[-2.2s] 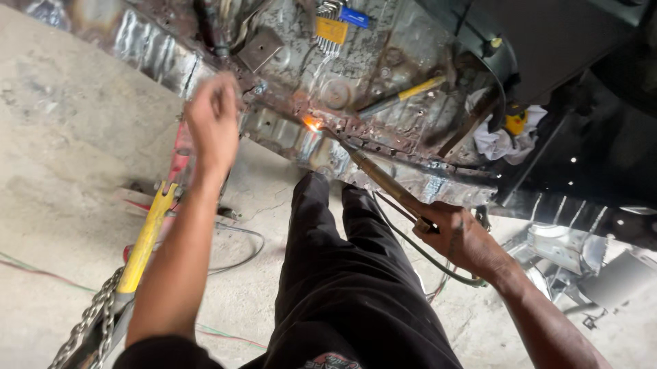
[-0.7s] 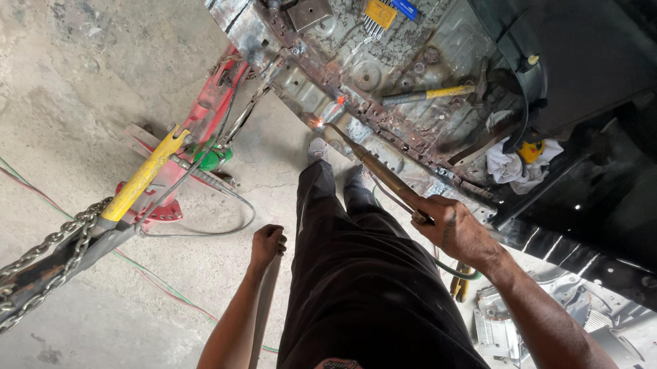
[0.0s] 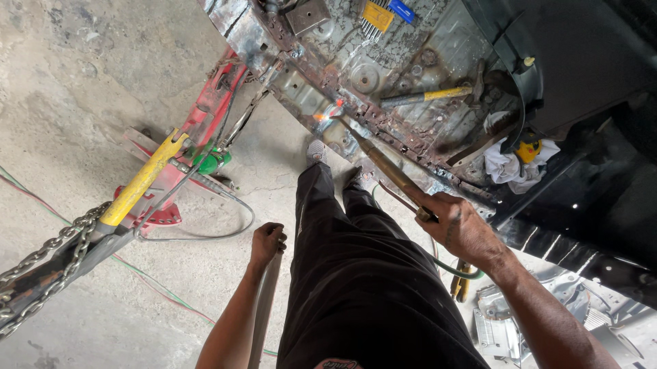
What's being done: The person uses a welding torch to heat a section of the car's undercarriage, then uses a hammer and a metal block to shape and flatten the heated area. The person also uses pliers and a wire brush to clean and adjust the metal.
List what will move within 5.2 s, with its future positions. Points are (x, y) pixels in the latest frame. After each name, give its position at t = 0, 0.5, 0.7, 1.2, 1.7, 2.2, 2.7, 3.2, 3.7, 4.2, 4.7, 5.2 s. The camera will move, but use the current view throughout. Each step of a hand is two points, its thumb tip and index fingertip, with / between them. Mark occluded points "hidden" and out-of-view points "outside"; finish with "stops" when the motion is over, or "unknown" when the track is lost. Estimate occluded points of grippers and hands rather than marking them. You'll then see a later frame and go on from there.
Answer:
brass welding torch: (391, 170) (386, 174) (397, 166) (381, 178) (399, 165) (396, 155) (398, 162) (390, 172) (381, 178) (381, 177) (379, 179) (394, 166)
right hand: (419, 208)/(410, 190) (417, 220)/(408, 195) (422, 211)/(416, 187) (413, 221)/(404, 200) (424, 206)/(417, 187) (419, 200)/(415, 177) (423, 207)/(420, 183) (433, 209)/(409, 190) (418, 213)/(402, 195) (421, 210)/(402, 193) (412, 216)/(403, 199) (420, 206)/(414, 187)

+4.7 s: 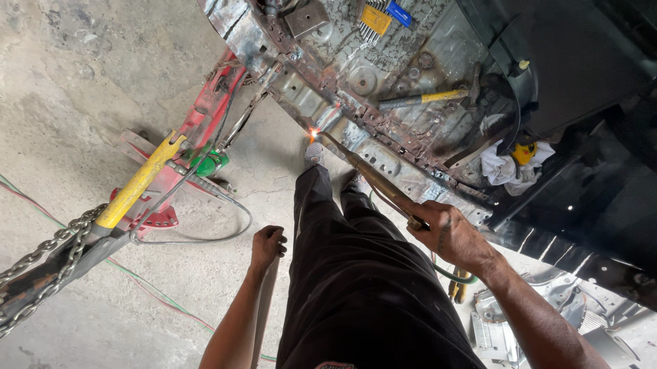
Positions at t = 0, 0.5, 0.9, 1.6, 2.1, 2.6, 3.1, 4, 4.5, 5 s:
brass welding torch: (378, 181) (392, 169) (395, 163) (394, 162) (396, 160) (394, 161) (395, 167) (390, 173) (387, 175) (380, 181)
left hand: (281, 229)/(285, 228) (282, 228)/(286, 227) (282, 226)/(286, 226) (282, 226)/(285, 226) (278, 226)/(282, 226) (278, 224)/(281, 225) (279, 222)/(283, 222) (276, 223)/(280, 223) (273, 221)/(277, 220) (270, 218)/(274, 218)
right hand: (410, 218)/(401, 201) (418, 208)/(412, 190) (425, 203)/(416, 186) (426, 199)/(414, 182) (423, 201)/(412, 181) (422, 202)/(411, 186) (433, 206)/(412, 188) (415, 215)/(409, 196) (410, 219)/(403, 200) (405, 228)/(397, 204)

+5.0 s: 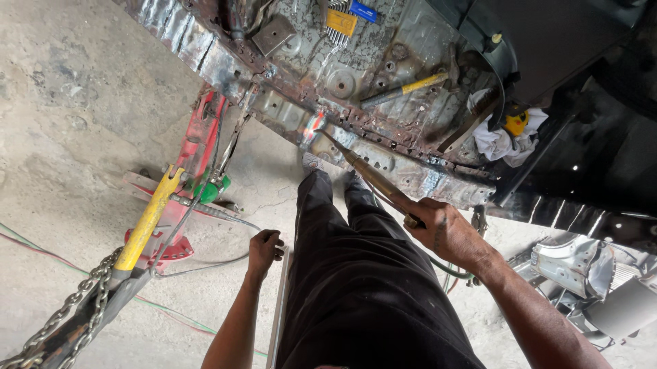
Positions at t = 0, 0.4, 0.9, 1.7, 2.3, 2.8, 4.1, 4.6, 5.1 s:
brass welding torch: (375, 178) (372, 185) (369, 187) (379, 171) (375, 164) (378, 171) (377, 177) (375, 178) (379, 169)
left hand: (277, 232)/(281, 231) (274, 230)/(278, 228) (272, 227)/(276, 226) (270, 227)/(274, 226) (268, 226)/(272, 224) (294, 220)/(297, 224) (398, 225)/(409, 229) (398, 223)/(410, 230) (397, 211)/(408, 217)

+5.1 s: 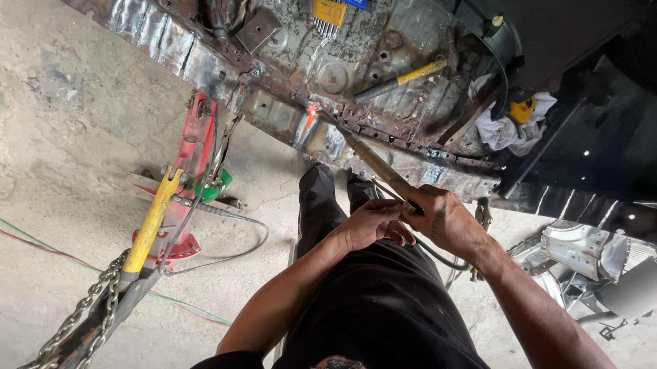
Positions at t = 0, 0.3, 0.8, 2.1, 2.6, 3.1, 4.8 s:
brass welding torch: (377, 165) (374, 156) (374, 171) (366, 184) (368, 176) (372, 163) (393, 58)
ball-peen hammer with steel handle: (545, 141) (545, 141) (545, 141) (545, 141) (545, 141) (545, 141) (583, 137)
left hand: (398, 206)/(409, 212) (395, 200)/(407, 204) (402, 214)/(414, 220) (397, 222)/(410, 227) (398, 217)/(411, 227) (395, 206)/(408, 213) (397, 93)/(396, 87)
right hand: (404, 210)/(397, 183) (401, 204)/(393, 172) (408, 215)/(398, 192) (407, 221)/(389, 200) (402, 225)/(389, 196) (399, 211)/(391, 181) (519, 153)/(542, 132)

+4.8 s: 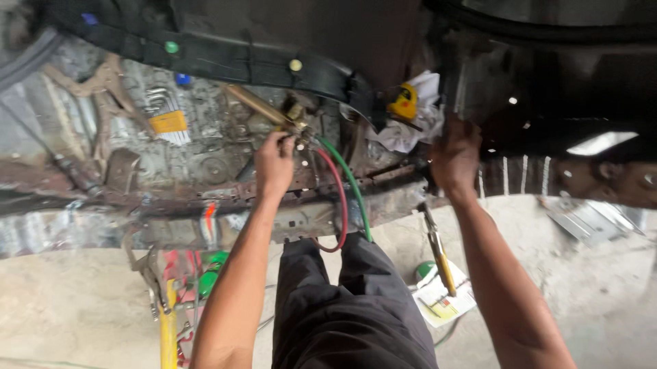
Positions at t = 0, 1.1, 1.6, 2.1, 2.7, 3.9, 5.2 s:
ball-peen hammer with steel handle: (457, 113) (414, 327) (307, 339) (295, 341) outside outside (175, 364)
wooden-handled wire brush: (354, 149) (229, 212) (113, 269) (195, 308) (211, 269) (203, 288) (204, 284)
left hand: (289, 139)/(285, 133) (212, 250)/(217, 230) (101, 307)/(100, 283) (174, 304)/(178, 286) (186, 253)/(199, 244) (174, 263)/(184, 254) (176, 262)/(194, 248)
right hand: (431, 137)/(441, 106) (381, 365)/(388, 331) (315, 327)/(315, 314) (302, 302)/(303, 292) (221, 316)/(220, 310) (197, 310)/(198, 303) (198, 303)/(199, 296)

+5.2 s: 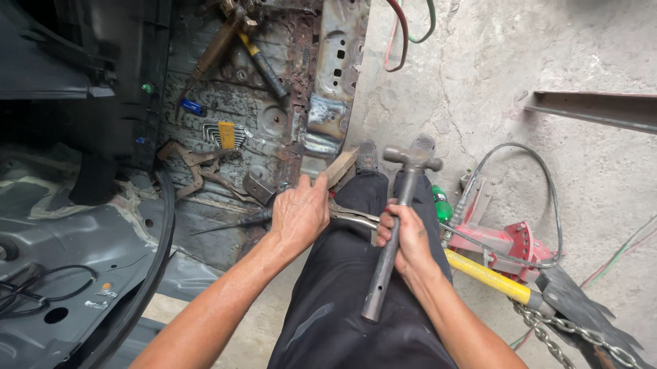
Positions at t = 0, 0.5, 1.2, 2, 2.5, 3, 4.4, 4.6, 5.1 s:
ball-peen hammer with steel handle: (394, 232) (412, 241) (408, 233) (482, 191) (466, 192) (496, 223) (480, 216) (482, 221) (499, 221)
wooden-handled wire brush: (336, 171) (341, 180) (330, 182) (421, 218) (406, 176) (382, 154) (389, 152) (383, 151) (381, 151)
left hand: (323, 194)/(320, 175) (329, 208)/(322, 183) (317, 204)/(311, 190) (391, 234)/(399, 223) (402, 170)/(407, 164) (361, 143)/(363, 137) (368, 149)/(371, 139) (362, 150)/(365, 140) (362, 150)/(363, 140)
right hand: (393, 208)/(391, 205) (408, 216)/(399, 209) (397, 210)/(391, 201) (468, 185)/(470, 171) (453, 183)/(456, 172) (480, 205)/(473, 202) (467, 197)/(461, 204) (467, 198)/(461, 204) (485, 200)/(483, 206)

